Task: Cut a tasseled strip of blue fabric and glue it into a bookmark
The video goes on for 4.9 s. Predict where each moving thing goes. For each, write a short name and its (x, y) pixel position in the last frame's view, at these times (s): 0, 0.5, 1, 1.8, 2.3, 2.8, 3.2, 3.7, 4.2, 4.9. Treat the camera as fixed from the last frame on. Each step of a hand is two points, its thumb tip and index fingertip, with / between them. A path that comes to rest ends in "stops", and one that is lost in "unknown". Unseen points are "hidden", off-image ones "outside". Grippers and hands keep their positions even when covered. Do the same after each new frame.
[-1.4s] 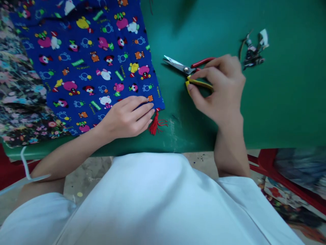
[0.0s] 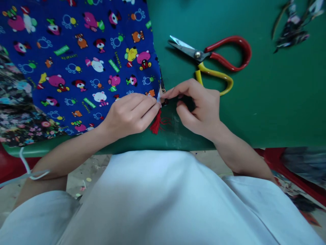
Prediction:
left hand: (152, 112)/(160, 107) (152, 111)/(158, 106) (151, 111)/(157, 107) (148, 109)/(156, 106) (148, 109)/(159, 105) (148, 110)/(158, 105) (148, 111)/(158, 106) (150, 109)/(157, 106) (151, 114)/(162, 109) (151, 107)/(167, 100)
right hand: (182, 102)/(169, 100) (176, 106)/(167, 114) (170, 111)/(162, 114) (168, 117)/(162, 114) (168, 116)/(163, 115) (159, 107)/(157, 103) (160, 105)/(159, 109) (163, 101)/(161, 108) (177, 96)/(177, 105) (160, 123)/(164, 124)

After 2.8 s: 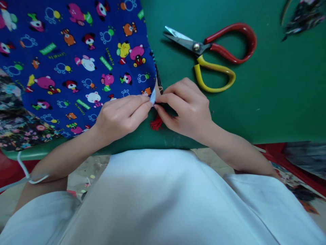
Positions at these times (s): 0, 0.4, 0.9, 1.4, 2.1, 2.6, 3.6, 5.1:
red and yellow handled scissors: (203, 50) (203, 50) (203, 50) (203, 50) (203, 50) (201, 50) (234, 78) (151, 141)
left hand: (144, 110)/(154, 104) (144, 111)/(154, 105) (146, 109)/(153, 105) (147, 113)/(159, 108) (148, 107)/(164, 98) (146, 109)/(164, 99) (141, 121)/(151, 102) (141, 125)/(143, 101)
right hand: (156, 106)/(154, 102) (156, 104)/(156, 107) (160, 100)/(158, 107) (174, 94)/(174, 104) (158, 123)/(161, 123) (212, 73)/(207, 61) (193, 86)/(208, 94) (149, 135)/(154, 152)

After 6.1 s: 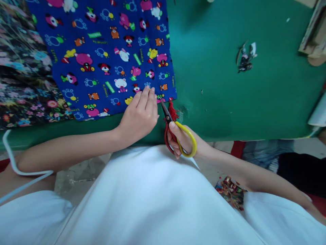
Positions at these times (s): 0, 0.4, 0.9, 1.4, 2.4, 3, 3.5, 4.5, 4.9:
red and yellow handled scissors: (171, 124) (170, 121) (170, 120) (170, 118) (170, 114) (170, 113) (169, 113) (167, 110) (167, 108)
large blue cartoon-print fabric: (107, 53) (107, 53) (108, 55) (108, 55) (107, 45) stops
left hand: (159, 114)/(159, 95) (158, 113)/(157, 95) (156, 102)/(154, 106) (160, 100)/(155, 109) (161, 102)/(156, 106) (159, 102)/(157, 108) (160, 102)/(155, 107) (159, 100)/(156, 104) (159, 102)/(158, 104)
right hand: (168, 120)/(170, 140) (169, 116)/(166, 135) (172, 109)/(170, 135) unknown

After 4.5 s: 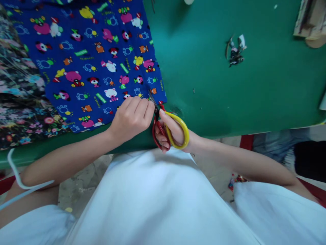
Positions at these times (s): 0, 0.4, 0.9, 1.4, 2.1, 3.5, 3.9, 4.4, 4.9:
red and yellow handled scissors: (158, 114) (157, 111) (157, 110) (156, 108) (155, 105) (154, 102) (153, 100) (153, 98) (152, 96)
right hand: (156, 104)/(157, 131) (154, 102)/(156, 128) (152, 103)/(156, 129) (154, 97)/(155, 127) (151, 95)/(155, 123) (151, 90)/(155, 119) (149, 87)/(154, 116) (150, 87)/(155, 115) (147, 84)/(154, 113)

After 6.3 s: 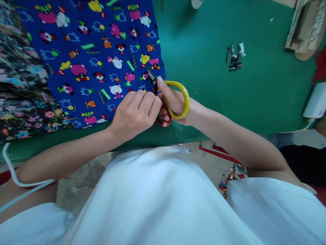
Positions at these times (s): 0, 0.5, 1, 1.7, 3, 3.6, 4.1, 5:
red and yellow handled scissors: (156, 87) (155, 85) (154, 84) (155, 84) (158, 99) (158, 99) (159, 100) (194, 58)
large blue cartoon-print fabric: (100, 56) (100, 56) (99, 56) (98, 53) (95, 35) (92, 36) (82, 35) (86, 34)
left hand: (155, 105)/(154, 105) (154, 105)/(153, 105) (155, 105)/(153, 106) (146, 87)/(147, 63) (144, 84)/(148, 50) (145, 79)/(143, 49) (140, 67)/(129, 32) (115, 23)/(114, 34)
right hand: (152, 73)/(161, 105) (151, 71)/(157, 105) (149, 69)/(159, 102) (149, 71)/(156, 101) (160, 101)/(160, 93) (160, 102)/(160, 94) (161, 103)/(160, 94) (186, 66)/(193, 61)

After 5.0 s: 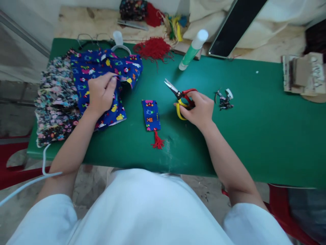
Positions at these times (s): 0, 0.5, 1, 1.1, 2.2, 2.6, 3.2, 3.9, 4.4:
red and yellow handled scissors: (181, 97) (179, 97) (178, 96) (178, 96) (177, 97) (177, 96) (192, 90) stops
large blue cartoon-print fabric: (104, 82) (101, 90) (98, 98) (96, 93) hidden (96, 13) stops
right hand: (176, 103)/(182, 99) (175, 104)/(180, 99) (174, 103)/(180, 98) (174, 103)/(180, 99) (175, 104)/(178, 99) (176, 104)/(179, 99) (193, 98)/(194, 92) (158, 125)/(166, 120) (162, 120)/(165, 116)

